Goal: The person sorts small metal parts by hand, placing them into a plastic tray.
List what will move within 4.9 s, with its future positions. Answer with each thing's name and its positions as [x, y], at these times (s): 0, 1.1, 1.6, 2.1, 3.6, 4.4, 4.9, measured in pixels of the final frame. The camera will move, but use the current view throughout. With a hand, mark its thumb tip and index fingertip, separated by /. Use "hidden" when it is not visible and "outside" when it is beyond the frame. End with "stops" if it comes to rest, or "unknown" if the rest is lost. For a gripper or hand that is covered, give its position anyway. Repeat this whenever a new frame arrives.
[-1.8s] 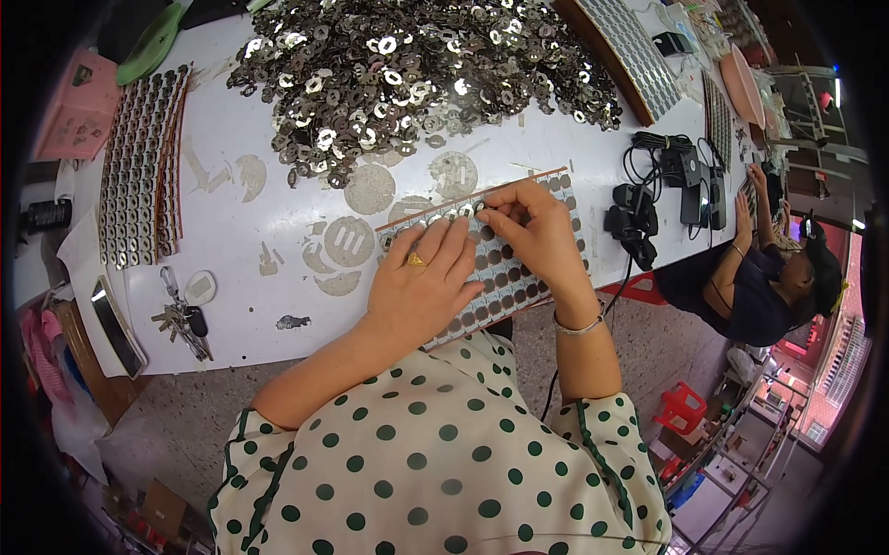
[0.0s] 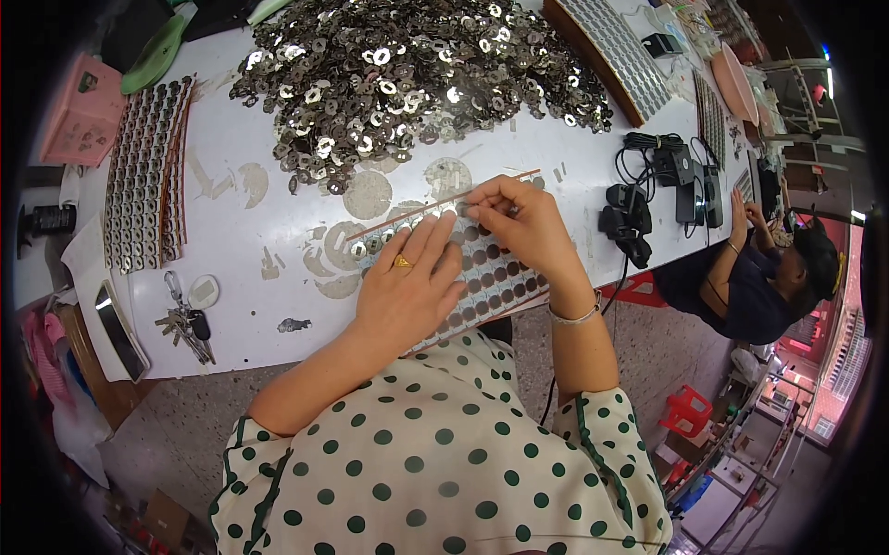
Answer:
small oval metal part: hidden hidden [447, 132] [470, 143] [480, 206] stops
right hand: [471, 211]/[470, 203] [467, 219]/[472, 205] [448, 143]/[452, 122] [478, 154]/[474, 144] [484, 209]/[489, 211] [486, 217]/[488, 200] [445, 163]/[453, 145]

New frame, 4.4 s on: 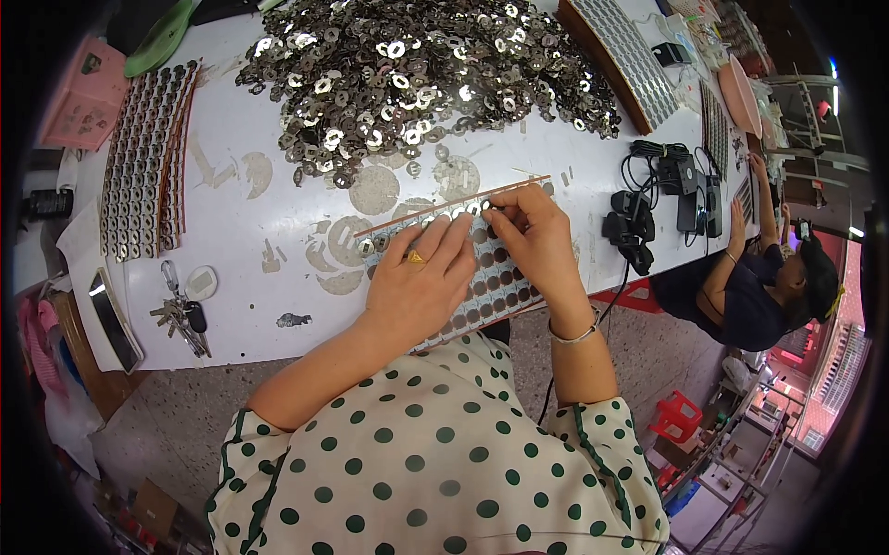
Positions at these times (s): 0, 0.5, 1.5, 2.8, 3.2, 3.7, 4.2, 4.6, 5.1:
left hand: [461, 276]/[463, 247] [462, 274]/[464, 245] [465, 281]/[461, 250] [480, 284]/[480, 244] [479, 284]/[482, 247] [473, 283]/[471, 248] [474, 282]/[468, 248] [474, 283]/[469, 247] [472, 280]/[477, 250]
right hand: [491, 217]/[494, 200] [454, 160]/[462, 143] [499, 209]/[500, 198] [461, 177]/[452, 157] [421, 188]/[410, 173] [517, 201]/[508, 184] [510, 201]/[503, 192] [514, 203]/[513, 191] [509, 210]/[515, 198]

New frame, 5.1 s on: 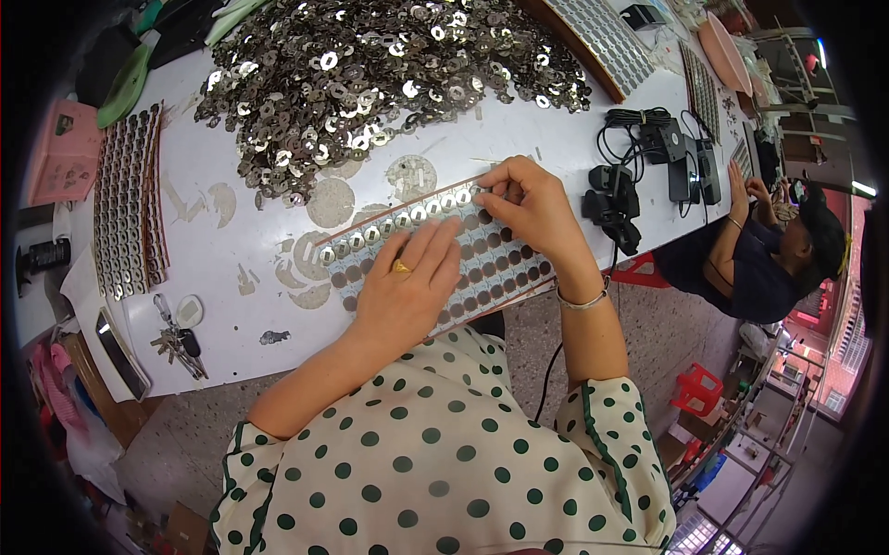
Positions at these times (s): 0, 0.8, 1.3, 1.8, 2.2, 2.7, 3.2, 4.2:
small oval metal part: hidden hidden hidden [477, 168] [504, 180] [493, 196] [491, 197] hidden
left hand: [449, 279]/[450, 248] [446, 279]/[449, 255] [444, 283]/[452, 256] [446, 284]/[452, 258] [448, 287]/[452, 260] [458, 294]/[456, 258] [461, 293]/[460, 257] [466, 293]/[463, 257]
right hand: [480, 203]/[486, 189] [486, 145]/[478, 130] [493, 141]/[481, 111] [483, 172]/[487, 162] [506, 188]/[503, 177] [501, 206]/[494, 196] [492, 210]/[491, 186] [492, 174]/[492, 160]

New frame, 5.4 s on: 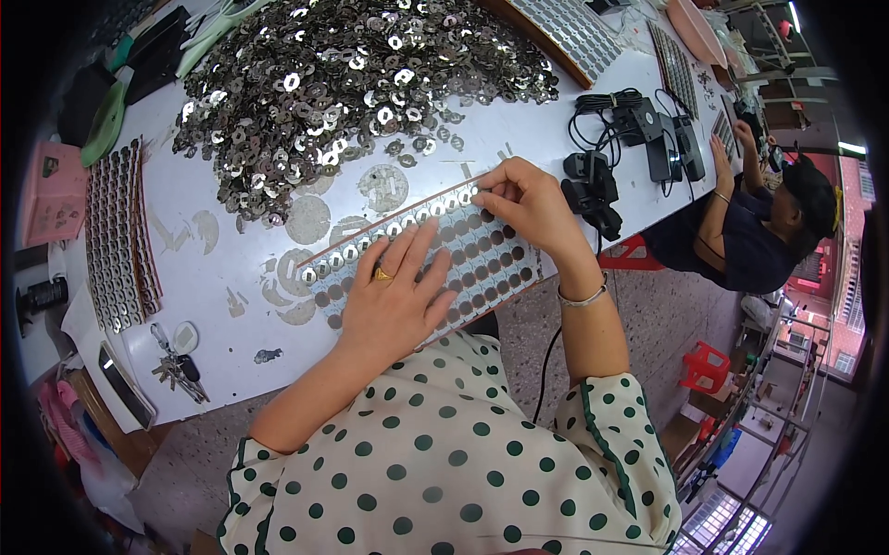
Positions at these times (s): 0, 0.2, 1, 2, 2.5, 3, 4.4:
small oval metal part: hidden hidden [446, 221] [493, 182] [493, 186] [489, 184] [514, 165]
left hand: [447, 297]/[441, 259] [445, 296]/[440, 259] [445, 266]/[428, 227] [444, 334]/[430, 270] [449, 332]/[433, 270] [452, 331]/[433, 269] [378, 312]/[332, 251]
right hand: [479, 202]/[484, 188] [479, 184]/[482, 171] [469, 224]/[452, 210] [495, 196]/[493, 182] [500, 199]/[501, 182] [497, 197]/[494, 182] [379, 274]/[373, 264]

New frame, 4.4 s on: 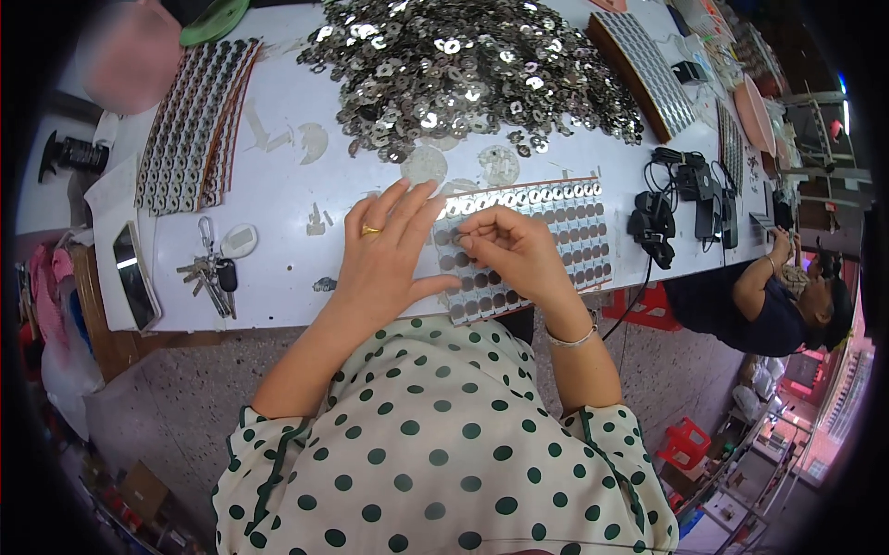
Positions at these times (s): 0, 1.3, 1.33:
small oval metal part: [457, 233] [443, 245] [443, 245]
left hand: [453, 278]/[436, 204] [458, 295]/[435, 221] [459, 295]/[436, 221]
right hand: [465, 243]/[461, 232] [482, 137]/[485, 127] [481, 139]/[484, 128]

